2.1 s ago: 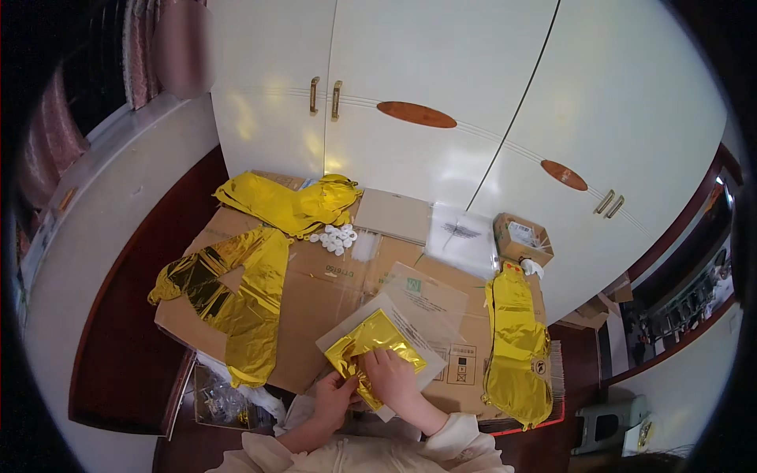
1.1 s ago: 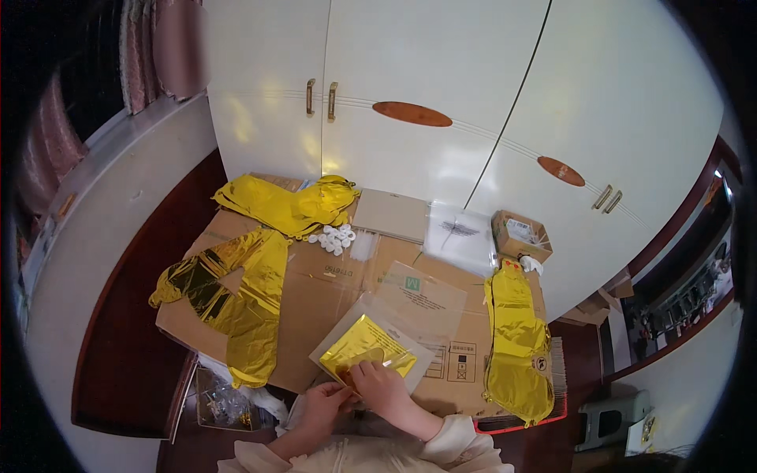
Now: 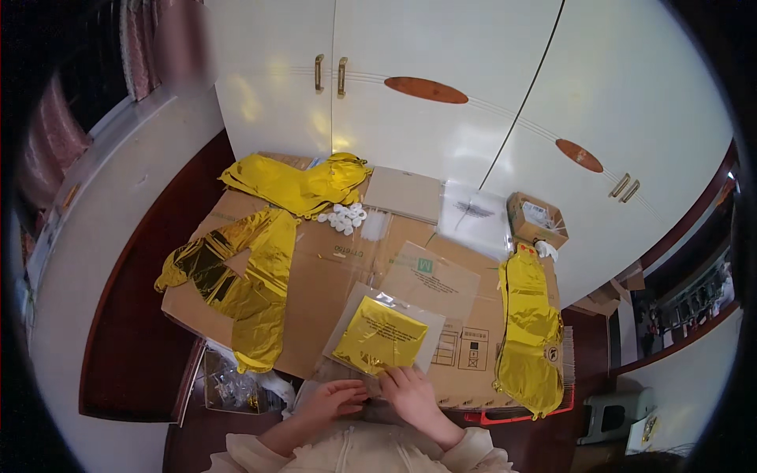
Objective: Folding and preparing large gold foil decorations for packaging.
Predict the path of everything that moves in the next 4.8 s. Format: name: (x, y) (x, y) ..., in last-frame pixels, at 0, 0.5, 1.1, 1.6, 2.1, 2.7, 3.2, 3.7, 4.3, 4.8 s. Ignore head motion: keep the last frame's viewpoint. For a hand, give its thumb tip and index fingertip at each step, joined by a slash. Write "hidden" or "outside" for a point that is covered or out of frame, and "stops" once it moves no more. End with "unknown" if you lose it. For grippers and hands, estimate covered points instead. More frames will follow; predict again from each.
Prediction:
folded gold foil balloon in clear bag with backing card: (381, 338) (384, 341) (399, 306) (399, 306) (399, 306) (399, 306) (399, 306) (403, 319) (412, 319) (416, 319)
empty clear plastic bag with printed warning: (429, 283) (430, 280) (427, 276) (471, 213) stops
small white ribbon roll: hidden hidden hidden hidden hidden hidden hidden (374, 360) (376, 349) (377, 341)
thin clear plastic straw: hidden hidden hidden hidden hidden (373, 224) (415, 318) (415, 327) (416, 329) (415, 335)
left hand: (352, 389)/(360, 384) (340, 367)/(341, 350) (341, 372)/(341, 355) (343, 367)/(344, 353) (361, 361)/(360, 345) (345, 257)/(344, 255) (348, 244)/(346, 240) (368, 358)/(371, 357) (368, 349)/(372, 347) (371, 343)/(368, 339)
right hand: (387, 388)/(385, 377) (443, 322)/(463, 297) (445, 302)/(473, 265) (497, 224)/(497, 211) (454, 229)/(454, 216) (384, 231)/(379, 229) (416, 351)/(417, 327) (416, 358)/(416, 337) (416, 358)/(416, 340) (417, 358)/(418, 344)

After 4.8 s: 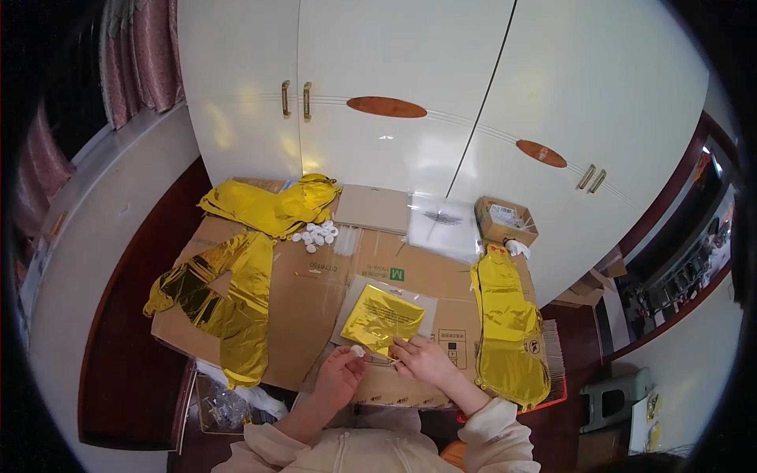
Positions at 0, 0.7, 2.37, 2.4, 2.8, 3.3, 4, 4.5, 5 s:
small white ribbon roll: (357, 350) (362, 350) (357, 345) (357, 345) (371, 344) (394, 326) hidden hidden hidden
thin clear plastic straw: (394, 342) (384, 356) hidden hidden hidden hidden hidden hidden hidden
left hand: (352, 352)/(349, 349) (352, 349)/(350, 345) (349, 343)/(350, 342) (348, 342)/(349, 341) (366, 346)/(365, 344) (390, 361)/(388, 345) (403, 365)/(392, 345) (376, 369)/(376, 339) (377, 383)/(374, 368)
right hand: (398, 364)/(397, 350) (394, 365)/(395, 349) (379, 350)/(376, 341) (379, 351)/(376, 341) (392, 341)/(393, 333) (400, 324)/(401, 318) (396, 341)/(396, 332) (388, 360)/(391, 349) (387, 382)/(389, 364)

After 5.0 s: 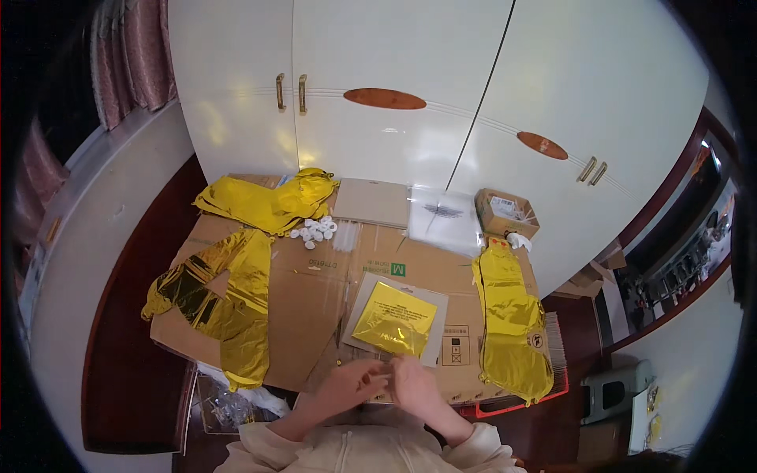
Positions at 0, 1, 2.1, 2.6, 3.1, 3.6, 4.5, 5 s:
left hand: (381, 381)/(378, 366) (381, 369)/(374, 370) (337, 360)/(334, 363) (346, 349)/(342, 348) (350, 349)/(353, 340) stops
right hand: (390, 380)/(393, 362) (402, 360)/(413, 331) (407, 361)/(399, 343) (411, 365)/(400, 345) (412, 364)/(400, 346) (413, 365)/(401, 347) (369, 320)/(375, 292) (363, 328)/(369, 294)

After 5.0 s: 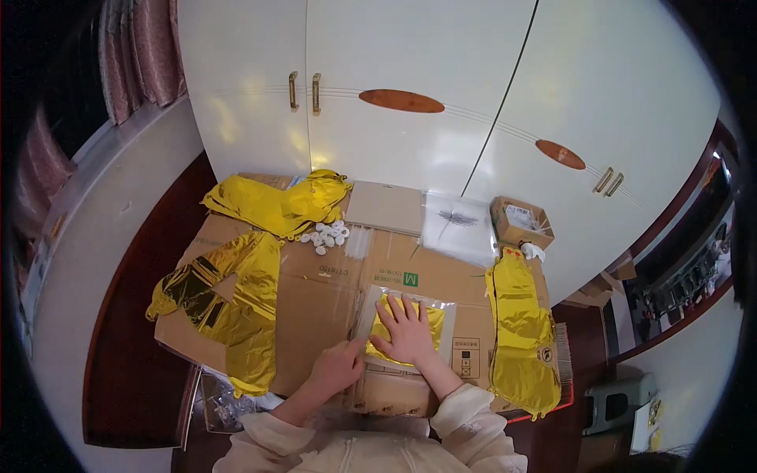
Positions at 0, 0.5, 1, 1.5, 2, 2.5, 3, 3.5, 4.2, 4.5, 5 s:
folded gold foil balloon in clear bag with backing card: (405, 330) (405, 330) (405, 330) (405, 330) (405, 330) (404, 338) (403, 338) (404, 338) (405, 340) (404, 347) (408, 369)
left hand: (362, 357)/(361, 345) (381, 352)/(385, 339) (387, 356)/(392, 328) (384, 359)/(393, 328) (385, 357)/(395, 329) (386, 355)/(396, 329) (386, 356)/(396, 329) (387, 357)/(397, 329) (386, 358)/(396, 328) (385, 366)/(394, 337) (386, 386)/(395, 358)
right hand: (373, 337)/(381, 303) (375, 352)/(385, 305) (384, 364)/(400, 316) (420, 358)/(433, 317) (391, 386)/(387, 373) (365, 378)/(365, 367) (364, 377)/(365, 369) (358, 389)/(361, 382) (402, 401)/(408, 398) (548, 398)/(543, 400) (431, 431)/(431, 403)

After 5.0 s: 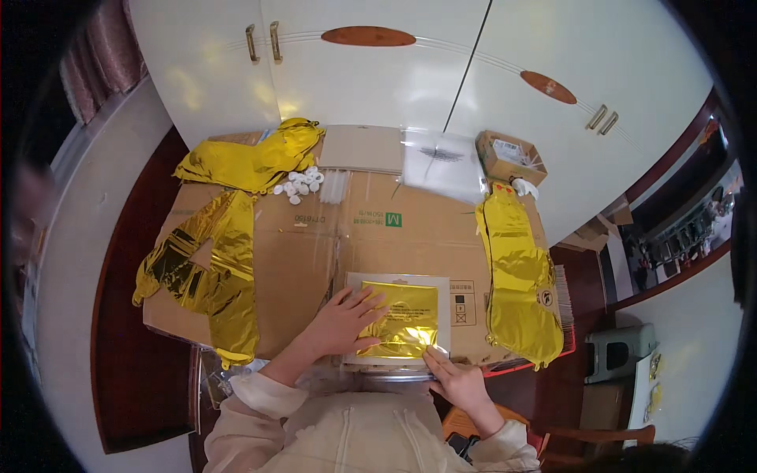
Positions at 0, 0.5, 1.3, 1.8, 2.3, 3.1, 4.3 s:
left hand: (377, 340)/(384, 308) (353, 384)/(367, 354) (351, 362)/(348, 361) (353, 356)/(347, 355) (352, 351)/(344, 351) (356, 355)/(351, 342) (362, 321)/(357, 301)
right hand: (430, 386)/(427, 355) (434, 376)/(426, 356) (434, 367)/(440, 358) (434, 363)/(440, 358) (435, 361)/(441, 359) (438, 368)/(433, 356) (401, 337)/(388, 322)

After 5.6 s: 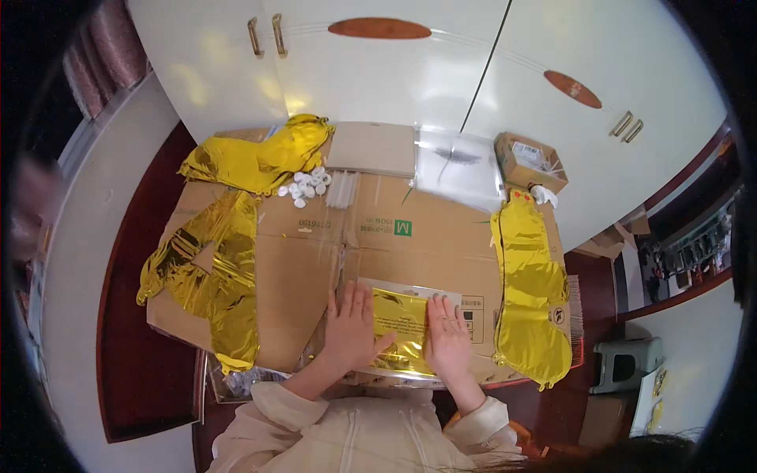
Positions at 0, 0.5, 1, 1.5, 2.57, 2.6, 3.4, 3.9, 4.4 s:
folded gold foil balloon in clear bag with backing card: (400, 331) (403, 329) (413, 306) (410, 322) (499, 415) (497, 417) hidden hidden hidden
left hand: (391, 335)/(365, 288) (377, 287)/(367, 255) (347, 285)/(351, 270) (363, 315)/(365, 299) (440, 418)/(454, 412) (448, 424)/(463, 420) (404, 419)/(413, 413) stops
right hand: (433, 332)/(436, 301) (453, 304)/(457, 281) (466, 318)/(478, 299) (450, 323)/(457, 312) (508, 428)/(522, 423) (506, 435)/(511, 430) (545, 363)/(540, 361) (540, 354)/(533, 350) (522, 355)/(518, 355)

